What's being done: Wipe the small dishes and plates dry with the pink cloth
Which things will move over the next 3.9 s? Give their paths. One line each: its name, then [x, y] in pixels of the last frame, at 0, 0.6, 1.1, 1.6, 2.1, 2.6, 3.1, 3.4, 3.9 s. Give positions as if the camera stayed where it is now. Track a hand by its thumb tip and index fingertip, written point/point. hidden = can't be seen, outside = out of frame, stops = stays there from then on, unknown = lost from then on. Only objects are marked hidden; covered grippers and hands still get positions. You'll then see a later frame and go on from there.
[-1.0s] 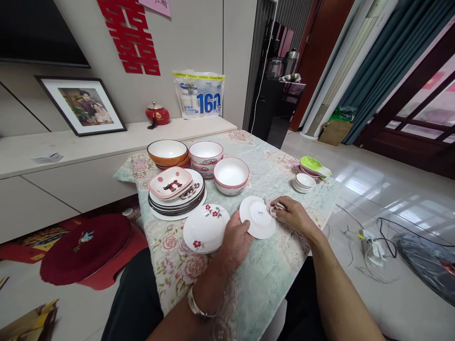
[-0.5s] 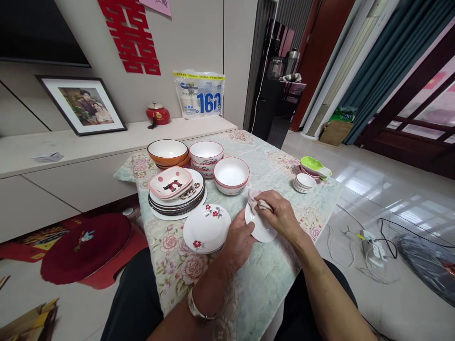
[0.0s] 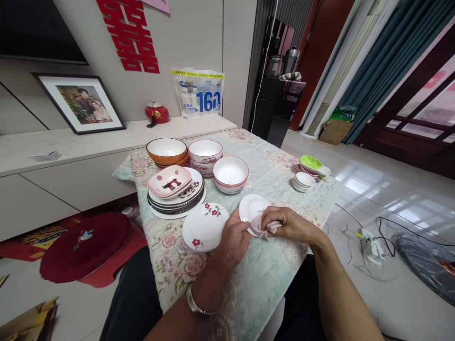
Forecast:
pink cloth: [263, 225] [264, 203] [263, 205] [258, 202] [255, 210] [254, 212] [272, 197] [280, 200] [276, 203]
left hand: [255, 226]/[255, 201] [257, 222]/[255, 202] [256, 220]/[252, 199] [257, 221]/[253, 200] [260, 220]/[255, 201] [261, 221]/[255, 201] [255, 219]/[250, 198] [257, 220]/[251, 198] [262, 222]/[258, 214]
right hand: [269, 232]/[263, 232] [266, 206]/[262, 199] [265, 211]/[260, 207] [258, 209]/[255, 203] [256, 214]/[252, 208] [254, 218]/[251, 213] [271, 194]/[269, 195] [271, 195]/[269, 190] [267, 213]/[264, 199]

